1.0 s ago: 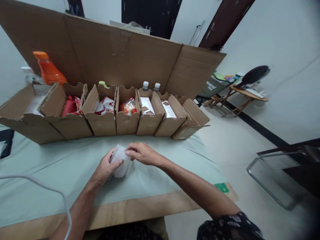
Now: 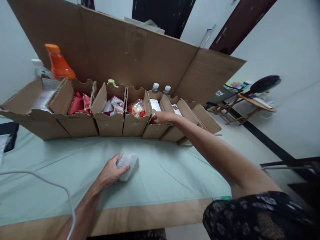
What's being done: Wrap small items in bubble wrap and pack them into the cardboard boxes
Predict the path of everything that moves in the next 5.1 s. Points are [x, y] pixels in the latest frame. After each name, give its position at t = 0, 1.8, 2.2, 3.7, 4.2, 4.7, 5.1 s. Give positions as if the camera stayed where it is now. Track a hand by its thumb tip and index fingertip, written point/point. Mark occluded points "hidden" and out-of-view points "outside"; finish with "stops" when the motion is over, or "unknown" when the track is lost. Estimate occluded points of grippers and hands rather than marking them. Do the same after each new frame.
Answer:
bundle of white packing wrap: [127, 165] [90, 172] [96, 156] [53, 164] [20, 180] [23, 171] outside
clear bubble wrap strip: [45, 95] [45, 95] [45, 95] [45, 95] [45, 95] [38, 100] [38, 75]
left hand: [128, 165]/[127, 156] [102, 174]/[104, 159] [107, 165]/[97, 145] [80, 171]/[80, 153] [57, 177]/[63, 168] [60, 169]/[64, 158] outside
right hand: [153, 122]/[151, 122] [116, 137]/[116, 139] [107, 105]/[106, 105] [77, 85]/[77, 87] [39, 101]/[40, 108] [40, 97]/[41, 99] [58, 89]/[63, 84]

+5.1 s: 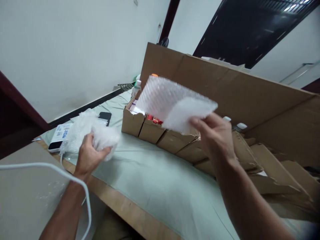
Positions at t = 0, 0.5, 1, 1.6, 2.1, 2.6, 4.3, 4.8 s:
bundle of white packing wrap: [106, 139] [117, 119] [114, 122] stops
clear bubble wrap strip: [175, 104] [187, 173] [179, 188] [112, 165] [89, 135] stops
cardboard box with red and pink snack packets: [298, 187] [298, 187] [298, 187] [298, 187] [298, 187] [298, 187] [229, 214] [244, 224]
left hand: [111, 145]/[100, 135] [114, 126]/[118, 113] [116, 127]/[116, 109] [104, 145]/[104, 137] [85, 115]/[72, 107] [155, 198]/[157, 189] [195, 230]/[200, 209] [205, 225]/[202, 197]
right hand: [190, 117]/[189, 113] [200, 188]/[196, 184] [188, 198]/[180, 189] [136, 193]/[132, 180] [148, 198]/[143, 195] [181, 219]/[172, 217] [277, 205]/[274, 205] unknown

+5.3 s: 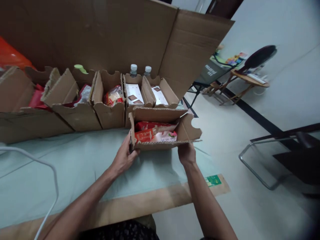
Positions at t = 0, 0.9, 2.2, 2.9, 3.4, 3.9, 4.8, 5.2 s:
clear bubble wrap strip: outside outside [51, 204] [124, 163] [123, 167] [122, 166] [112, 188] [99, 196]
cardboard box with red and pink snack packets: [162, 130] [159, 124] stops
left hand: [138, 149]/[138, 134] [47, 191]/[51, 177] [13, 193]/[43, 180] [67, 179]/[66, 170] [107, 181]/[111, 166] [100, 183]/[104, 172] [76, 151]/[79, 150] [84, 199]/[95, 181]
right hand: [188, 134]/[181, 130] outside [109, 202]/[107, 207] [172, 161]/[173, 155] [175, 140]/[179, 135] [135, 174]/[132, 165] [140, 197]/[141, 182] [116, 223]/[113, 220]

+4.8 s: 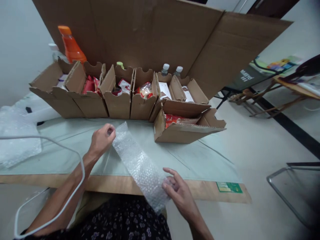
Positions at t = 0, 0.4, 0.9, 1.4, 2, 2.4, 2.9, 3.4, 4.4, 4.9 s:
clear bubble wrap strip: [140, 167] [132, 169] [131, 148] [130, 149] [129, 152] [129, 154] [126, 153] [133, 166] [173, 132] [148, 148]
left hand: [113, 132]/[115, 132] [121, 168]/[128, 157] [122, 157]/[123, 144] [123, 170]/[126, 156] [122, 167]/[125, 158] [124, 164]/[125, 154] [116, 158]/[115, 153] [132, 165]/[134, 160] [168, 139]/[177, 137] [164, 138]/[167, 120]
right hand: [163, 180]/[163, 169] [144, 193]/[139, 191] [144, 172]/[142, 161] [134, 167]/[127, 165] [133, 166]/[128, 162] [133, 164]/[129, 158] [133, 156]/[129, 151] [143, 172]/[141, 159] [186, 125]/[180, 123] [207, 117]/[201, 113]

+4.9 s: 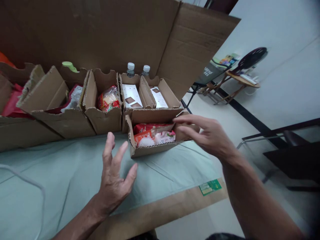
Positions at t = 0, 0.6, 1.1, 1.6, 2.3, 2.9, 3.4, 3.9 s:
cardboard box with red and pink snack packets: [159, 135] [145, 155] [140, 162] [119, 167] [184, 152] [198, 136] [186, 113] [186, 113]
left hand: [132, 162]/[128, 142] [120, 185]/[115, 169] [110, 200]/[101, 173] [89, 212]/[84, 193] [160, 213]/[155, 173] [130, 200]/[139, 191] [120, 204]/[128, 195] [122, 204]/[131, 195]
right hand: [177, 127]/[171, 122] [164, 172]/[166, 168] [156, 183]/[161, 173] [149, 186]/[158, 167] unknown

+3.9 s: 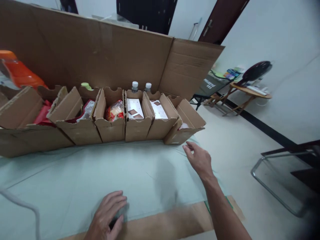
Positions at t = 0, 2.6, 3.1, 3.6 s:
cardboard box with red and pink snack packets: [184, 123] [176, 121] [170, 117] [169, 115]
cardboard box with white carton: [161, 117] hidden hidden [81, 175]
right hand: [180, 143]/[180, 141] [174, 138]/[177, 128] [168, 137]/[169, 128] [157, 125]/[149, 122]

